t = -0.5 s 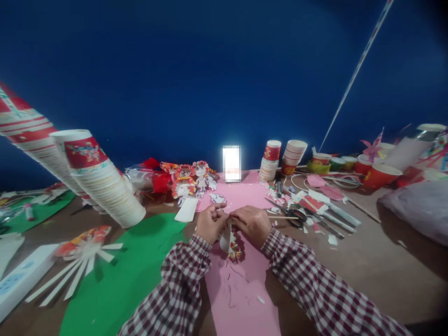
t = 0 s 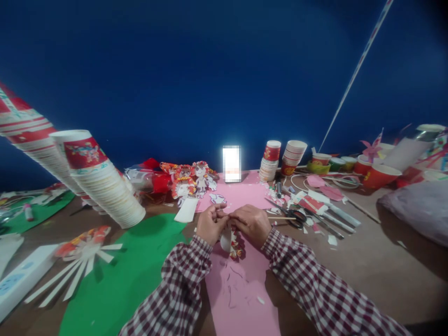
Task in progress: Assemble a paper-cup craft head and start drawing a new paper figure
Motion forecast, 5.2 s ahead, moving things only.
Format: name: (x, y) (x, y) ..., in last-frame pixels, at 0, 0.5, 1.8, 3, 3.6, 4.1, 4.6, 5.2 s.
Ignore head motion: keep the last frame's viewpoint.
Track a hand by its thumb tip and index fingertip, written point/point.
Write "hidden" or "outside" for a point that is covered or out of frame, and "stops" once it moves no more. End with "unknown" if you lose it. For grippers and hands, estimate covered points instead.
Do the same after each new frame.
paper-cup craft head with white strips: (232, 240) (231, 230) (230, 238) stops
left hand: (231, 216)/(226, 206) (231, 219)/(230, 207) (227, 219)/(232, 217) (229, 218)/(232, 215) (229, 219)/(232, 223) (228, 220)/(229, 229) (228, 221)/(231, 221) (227, 223)/(232, 220)

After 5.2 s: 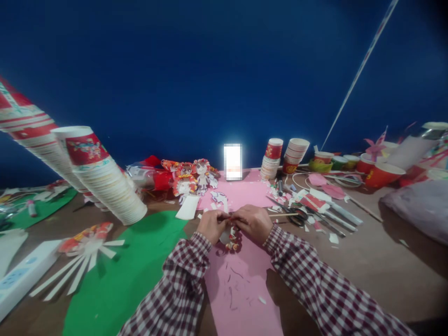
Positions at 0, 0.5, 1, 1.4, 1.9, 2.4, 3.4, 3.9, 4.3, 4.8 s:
thin wooden stick: (274, 216) (274, 213) (273, 213) (274, 214) (275, 216) (232, 214) (272, 209) (273, 212) stops

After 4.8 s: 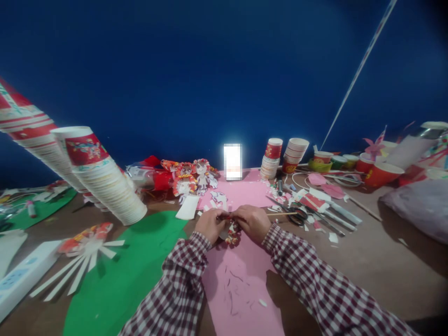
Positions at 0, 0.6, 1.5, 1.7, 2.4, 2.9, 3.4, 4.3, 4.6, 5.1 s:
thin wooden stick: (273, 214) (274, 216) (271, 209) (271, 208) (270, 207) (269, 206) (269, 206) (270, 206) (266, 203) (266, 204)
left hand: (226, 220)/(231, 216) (228, 217)/(232, 219) (226, 217)/(224, 222) (225, 217)/(223, 221) (224, 218)/(224, 222) (223, 220)/(224, 222) (225, 225)/(224, 223) (228, 223)/(225, 222) stops

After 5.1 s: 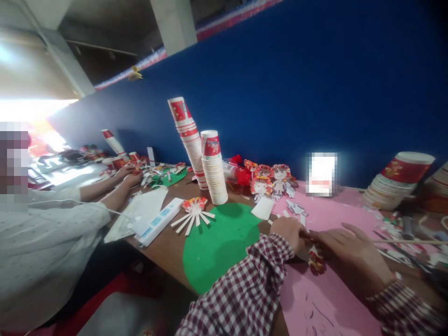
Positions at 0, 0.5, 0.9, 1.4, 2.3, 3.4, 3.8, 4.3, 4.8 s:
paper-cup craft head with white strips: (313, 257) (312, 256) (313, 255) (312, 255) (312, 251) (308, 246) (308, 246) (304, 242) (313, 246)
thin wooden stick: (389, 242) (385, 240) (387, 240) (387, 241) (442, 279) stops
left hand: (314, 241)/(309, 236) (312, 241)/(308, 238) (313, 241)/(309, 239) (307, 241)/(307, 238) (313, 243)/(311, 232) (296, 215)/(294, 215) (292, 216)/(294, 214) (283, 215)/(290, 207) (294, 214)/(295, 204)
right hand: (323, 243)/(311, 234) (327, 244)/(311, 233) (327, 245)/(311, 234) (326, 245)/(310, 233) (344, 241)/(329, 233) (341, 236)/(334, 232) (342, 237)/(334, 233) (344, 235)/(337, 234) (340, 231)/(331, 228)

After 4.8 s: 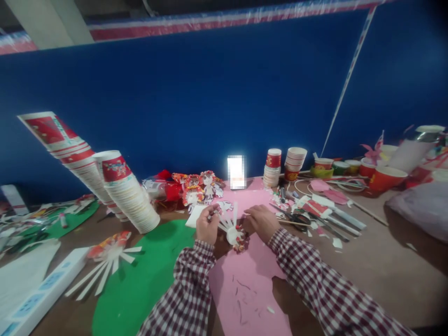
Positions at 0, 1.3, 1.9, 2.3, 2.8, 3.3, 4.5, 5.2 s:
left hand: (218, 213)/(218, 205) (222, 213)/(221, 205) (231, 216)/(229, 208) (232, 219)/(230, 214) (233, 216)/(223, 204) (228, 217)/(233, 210) (228, 216)/(228, 207) (228, 214)/(227, 213)
right hand: (248, 214)/(244, 214) (242, 219)/(236, 213) (245, 210)/(242, 207) (245, 211)/(243, 208) (242, 214)/(242, 217) (239, 218)/(238, 219) (239, 218)/(239, 222) (256, 213)/(257, 213)

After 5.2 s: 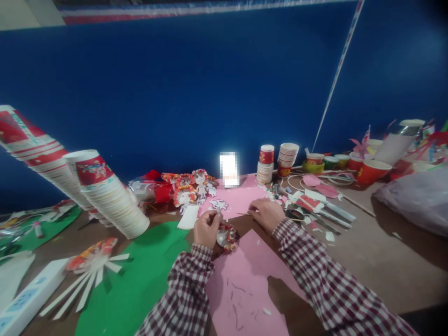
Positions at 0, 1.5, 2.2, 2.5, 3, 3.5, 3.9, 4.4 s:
paper-cup craft head with white strips: (226, 236) (223, 243) stops
thin wooden stick: (292, 219) (273, 215) (266, 217) stops
left hand: (221, 214)/(220, 213) (222, 215)/(221, 212) (219, 213)/(221, 211) (222, 214)/(223, 212) (224, 216)/(225, 213) (223, 214)/(226, 221) stops
right hand: (250, 212)/(251, 212) (240, 214)/(232, 211) (228, 213)/(223, 209) (229, 214)/(221, 210) (233, 216)/(223, 214) (232, 217)/(224, 215) (230, 217)/(224, 213) (231, 216)/(228, 217)

